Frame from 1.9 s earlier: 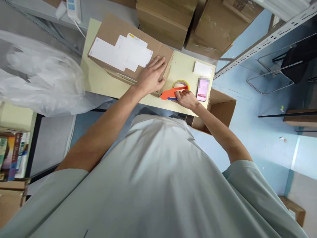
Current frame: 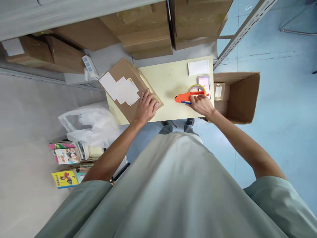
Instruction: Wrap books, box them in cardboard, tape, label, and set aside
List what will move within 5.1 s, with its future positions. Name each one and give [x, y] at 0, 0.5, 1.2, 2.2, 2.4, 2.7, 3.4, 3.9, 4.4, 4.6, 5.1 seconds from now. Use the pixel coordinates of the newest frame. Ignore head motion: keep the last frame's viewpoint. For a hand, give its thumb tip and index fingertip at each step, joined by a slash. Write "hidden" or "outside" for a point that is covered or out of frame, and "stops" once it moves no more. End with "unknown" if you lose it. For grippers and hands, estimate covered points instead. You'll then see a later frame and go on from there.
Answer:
cardboard box with white labels: [130, 91] [126, 91] [132, 98] [131, 96] [131, 94] [132, 91] [138, 94] [139, 86] [141, 85] [142, 88] [149, 96]
orange and blue tape dispenser: [190, 97] [180, 110] [167, 113] [165, 110] [163, 110] [172, 100] [169, 111] [154, 114] [180, 89] [179, 88] [170, 115]
left hand: [159, 105]/[160, 101] [161, 106]/[161, 94] [163, 94]/[165, 85] [163, 95]/[165, 89] [162, 97]/[164, 92] [162, 97]/[164, 93] [157, 111]/[159, 108] [165, 81]/[162, 74] [167, 85]/[164, 78] [167, 88]/[164, 82] [169, 115]/[169, 111]
right hand: [187, 103]/[192, 97] [178, 119]/[182, 113] [166, 123]/[168, 114] [163, 117]/[166, 111] [162, 116]/[164, 112] [171, 107]/[172, 103] [173, 112]/[170, 110] [157, 116]/[155, 117] [178, 94]/[182, 92] [179, 92]/[183, 90] [175, 118]/[173, 119]

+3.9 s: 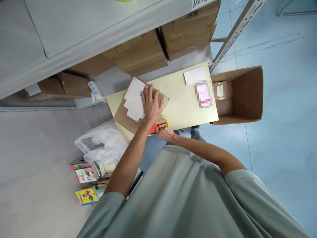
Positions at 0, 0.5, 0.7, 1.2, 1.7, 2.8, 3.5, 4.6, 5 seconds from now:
cardboard box with white labels: [140, 107] [141, 105] [143, 108] [150, 114] [148, 109] [146, 107] [118, 127] [142, 115] [133, 112]
orange and blue tape dispenser: [158, 127] [180, 99] [180, 98] [175, 125] [171, 126] [183, 87] outside [64, 4] [64, 4]
left hand: [163, 97]/[160, 90] [166, 100]/[162, 94] [166, 103]/[163, 97] [172, 129]/[172, 124] [171, 113]/[170, 106] [173, 114]/[174, 109] [60, 53]/[18, 7] [134, 77]/[137, 84] [116, 104]/[119, 99]
right hand: [161, 130]/[159, 129] [178, 105]/[182, 102] [180, 104]/[183, 100] [179, 129]/[177, 129] [176, 129]/[174, 130] [181, 93]/[182, 93] [37, 11]/outside [180, 108]/[175, 115] [169, 119]/[170, 117]

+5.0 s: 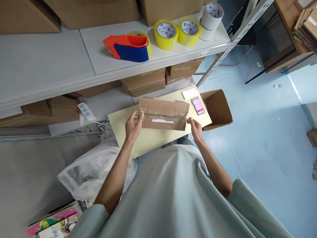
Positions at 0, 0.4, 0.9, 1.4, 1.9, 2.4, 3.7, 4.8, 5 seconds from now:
cardboard box with white labels: [163, 114] [164, 118] [163, 118] [164, 119] [170, 114] [168, 109] [173, 110] stops
left hand: [142, 113]/[139, 111] [147, 123]/[144, 122] [151, 122]/[146, 123] [143, 121]/[146, 127] [151, 123]/[152, 125] [151, 124]/[148, 125] [186, 93]/[181, 88] [185, 89]/[186, 90] [189, 86]/[190, 88]
right hand: [191, 116]/[186, 118] [191, 107]/[187, 111] [179, 110]/[184, 114] [178, 115]/[185, 120] [186, 106]/[185, 111] [186, 108]/[182, 105] [193, 91]/[193, 91] [192, 92]/[190, 89] [192, 90]/[190, 87]

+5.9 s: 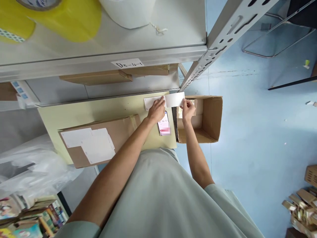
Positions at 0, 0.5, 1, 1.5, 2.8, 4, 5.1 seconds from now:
white shipping label: [174, 100] [155, 102] [156, 103] [135, 106] [93, 135] outside outside
left hand: [164, 107]/[166, 101] [154, 101]/[151, 100] [152, 97]/[148, 95] [130, 102]/[128, 101] [66, 138]/[75, 143] outside outside
right hand: [184, 97]/[181, 101] [163, 101]/[167, 101] [162, 100]/[162, 104] [146, 102]/[146, 109] [132, 98]/[140, 108] outside outside

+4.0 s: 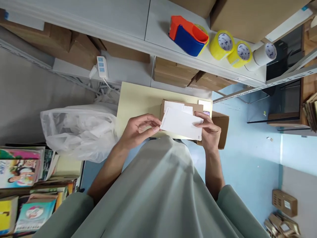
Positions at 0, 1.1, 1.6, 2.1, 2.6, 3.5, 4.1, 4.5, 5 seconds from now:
white shipping label: [182, 124] [145, 121] [149, 121] [171, 113] [166, 112] [198, 118] [196, 122] [188, 123] [181, 119]
label backing paper: hidden hidden [143, 121] [92, 103] hidden hidden hidden hidden hidden
left hand: [161, 128]/[160, 126] [142, 125]/[139, 100] [137, 124]/[133, 100] [85, 95]/[82, 86] [113, 91]/[104, 82] [193, 118]/[187, 116] [191, 123]/[186, 123] [181, 123]/[176, 124] [174, 115]/[172, 114]
right hand: [195, 126]/[196, 128] [146, 126]/[144, 126] [158, 123]/[157, 125] [179, 114]/[178, 118] [178, 115]/[177, 118] [203, 124]/[200, 125] [206, 123]/[203, 126] [199, 122]/[198, 126] [191, 115]/[191, 119]

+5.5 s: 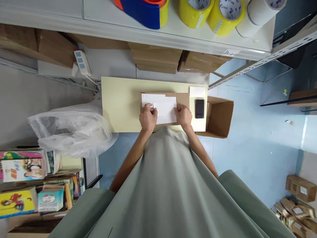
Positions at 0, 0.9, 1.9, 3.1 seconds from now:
cardboard box with white labels: [165, 108] [165, 108] [166, 110] [207, 118]
white shipping label: [165, 112] [164, 111] [166, 113] [216, 107]
left hand: [155, 109]/[153, 106] [162, 118]/[156, 104] [150, 129]/[144, 119] [197, 131]/[187, 129]
right hand: [176, 108]/[177, 112] [170, 115]/[173, 103] [193, 124]/[187, 118] [235, 134]/[223, 122]

